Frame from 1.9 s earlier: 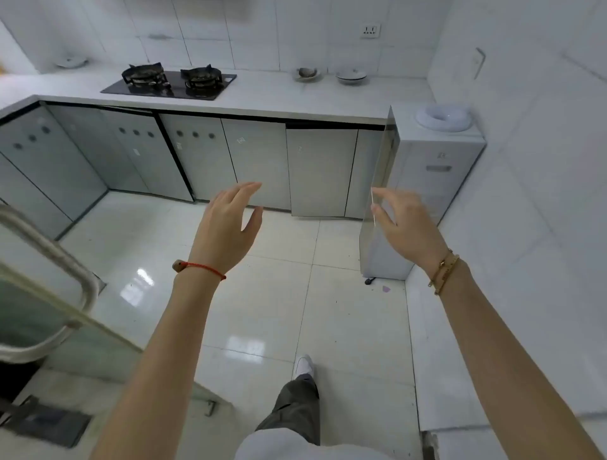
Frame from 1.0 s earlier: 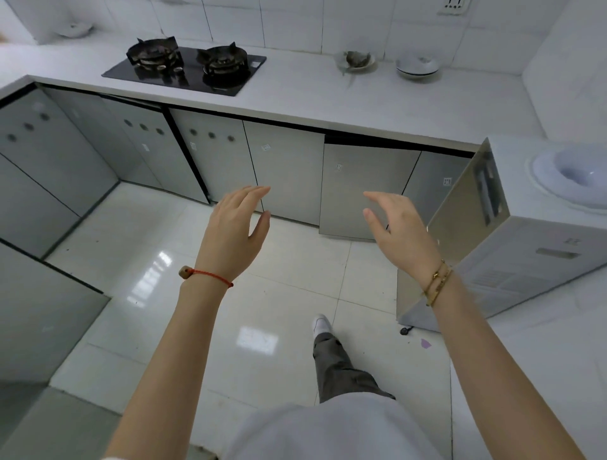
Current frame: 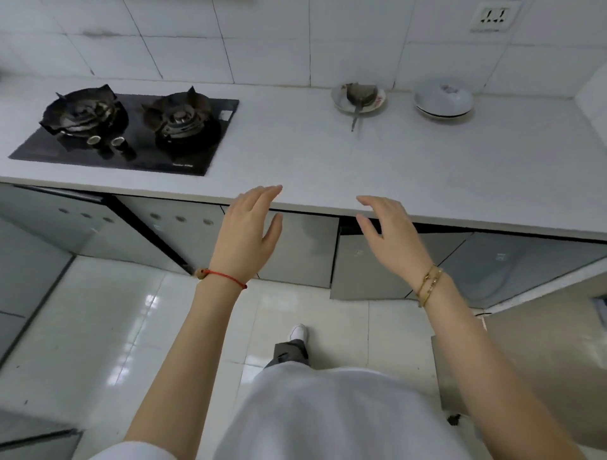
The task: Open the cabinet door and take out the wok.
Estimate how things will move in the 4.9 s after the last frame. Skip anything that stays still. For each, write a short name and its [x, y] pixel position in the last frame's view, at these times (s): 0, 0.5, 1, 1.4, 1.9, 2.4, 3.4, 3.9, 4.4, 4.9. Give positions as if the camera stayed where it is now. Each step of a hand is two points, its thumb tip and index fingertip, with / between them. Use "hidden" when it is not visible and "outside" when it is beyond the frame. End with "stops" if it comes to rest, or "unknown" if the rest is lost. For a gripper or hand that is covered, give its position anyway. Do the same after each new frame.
grey cabinet door with black frame: [384, 266] [384, 266] [384, 266] [384, 266] [392, 264] [389, 277] [402, 306] [415, 313] [444, 312] [471, 307]
left hand: [275, 215]/[277, 190] [291, 170]/[299, 154] [307, 227]/[314, 212] [322, 252]/[325, 237] [338, 251]/[340, 242] [343, 274]/[344, 267] [377, 327]/[379, 319] [406, 353]/[409, 344] [441, 375]/[459, 360] [470, 376]/[493, 364]
right hand: [361, 216]/[360, 199] [353, 185]/[358, 175] [349, 230]/[354, 219] [341, 250]/[348, 237] [336, 248]/[345, 234] [344, 265]/[352, 256] [385, 318]/[399, 316] [418, 345]/[435, 345] [467, 372]/[490, 375] [510, 388]/[535, 386]

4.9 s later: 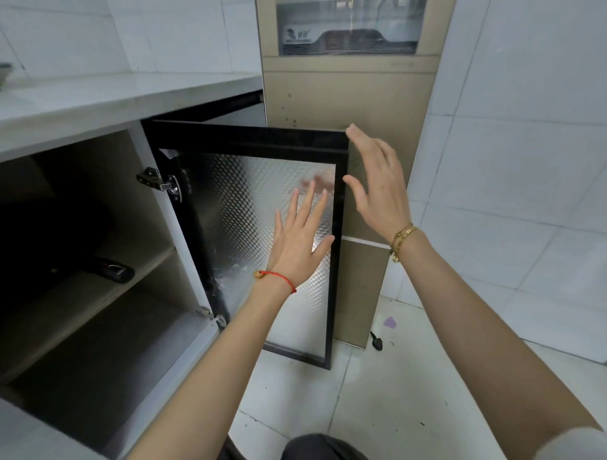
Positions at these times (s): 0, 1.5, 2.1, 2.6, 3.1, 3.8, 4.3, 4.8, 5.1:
black wok with long handle: [33, 248] [33, 248] [33, 248] [33, 248] outside outside [10, 225] [39, 212] [42, 199]
left hand: [330, 233]/[322, 192] [231, 269]/[208, 227] [102, 318]/[70, 295] [67, 272]/[68, 285] [73, 265]/[82, 271] [80, 275]/[86, 280] [101, 277]/[121, 279] [139, 301]/[161, 300] [169, 329]/[195, 325]
right hand: [352, 176]/[354, 131] [276, 212]/[278, 183] [159, 260]/[160, 240] [85, 259]/[102, 245] [75, 279]/[82, 280] [80, 290]/[82, 289] [95, 290]/[101, 301] [132, 320]/[136, 334] [154, 356]/[163, 389]

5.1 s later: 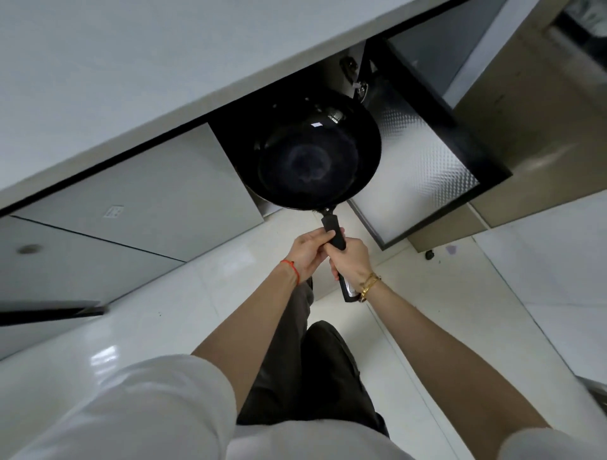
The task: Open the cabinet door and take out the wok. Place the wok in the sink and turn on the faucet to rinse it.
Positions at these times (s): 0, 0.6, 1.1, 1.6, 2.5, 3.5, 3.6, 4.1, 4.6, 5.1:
black wok with long handle: [308, 152] [315, 237] [198, 299] outside outside hidden hidden hidden hidden hidden
left hand: [333, 235]/[342, 233] [349, 354]/[360, 342] [302, 428]/[318, 405] outside/[210, 442] outside outside outside outside outside outside
right hand: [327, 246]/[328, 262] [339, 374]/[341, 400] [291, 458]/outside outside outside outside outside outside outside outside

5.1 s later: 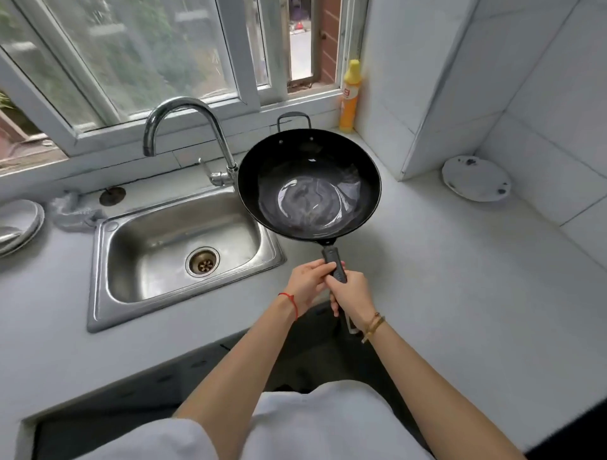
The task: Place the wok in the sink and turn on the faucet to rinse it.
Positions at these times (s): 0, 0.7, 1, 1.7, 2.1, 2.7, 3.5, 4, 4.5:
black wok with long handle: [309, 185] [319, 167] [323, 171] stops
left hand: [335, 266]/[341, 265] [346, 236]/[351, 235] [351, 239]/[355, 238] [353, 243]/[357, 241] [354, 245]/[358, 247] [342, 248]/[333, 239] [341, 254]/[330, 237] [348, 238]/[343, 240] [356, 241]/[354, 242]
right hand: [326, 274]/[325, 285] [342, 245]/[342, 253] [346, 247]/[345, 256] [348, 252]/[349, 258] [347, 253]/[352, 260] [374, 250]/[379, 247] [377, 250]/[381, 242] [350, 251]/[362, 250] [349, 252]/[353, 258]

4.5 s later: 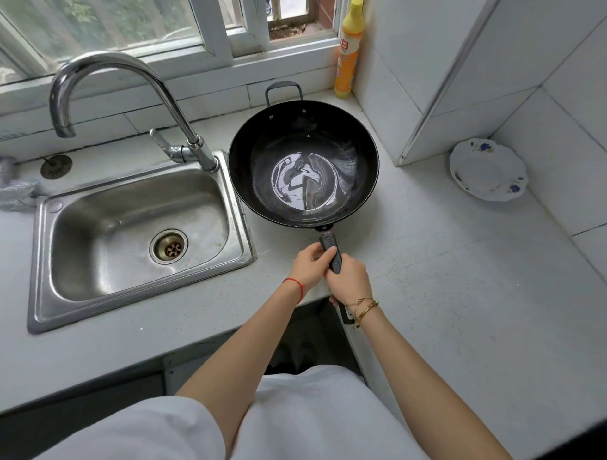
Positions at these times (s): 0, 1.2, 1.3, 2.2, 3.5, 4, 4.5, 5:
black wok with long handle: [303, 164] [270, 224] [255, 233] [91, 269] [100, 228] [95, 230] [103, 226] [104, 223]
left hand: [335, 249]/[333, 247] [307, 325]/[313, 317] [293, 337]/[300, 328] [148, 369]/[162, 359] [143, 318]/[155, 310] stops
right hand: [325, 261]/[330, 267] [296, 338]/[302, 343] [284, 351]/[289, 353] [132, 388]/[147, 390] [136, 330]/[147, 331] [132, 329]/[148, 338] [168, 219]/[167, 216] [150, 158]/[159, 141]

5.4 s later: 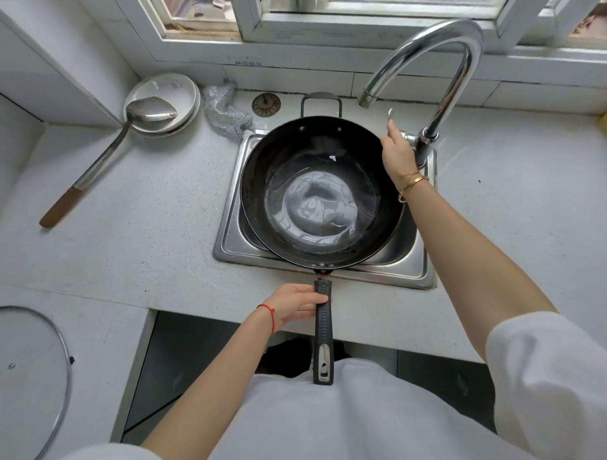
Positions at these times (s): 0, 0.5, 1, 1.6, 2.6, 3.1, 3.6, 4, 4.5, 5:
black wok with long handle: [322, 193] [323, 193] [321, 195] [318, 201] [318, 191] [305, 179] [315, 193] [312, 177] [312, 183] [314, 173]
left hand: [326, 299]/[328, 294] [326, 300]/[328, 295] [325, 300]/[327, 294] [326, 301]/[330, 298] [337, 304]/[345, 303] [332, 300]/[337, 296] [337, 305]/[346, 304] [342, 302]/[349, 301] [337, 290]/[344, 291] [346, 296]/[353, 295]
right hand: [387, 138]/[394, 120] [380, 138]/[382, 125] [380, 211]/[371, 223] [307, 318]/[306, 330] [321, 315]/[317, 331] [317, 314]/[315, 335] [322, 323]/[320, 341] [330, 321]/[330, 341] [322, 313]/[319, 328] [335, 321]/[337, 339]

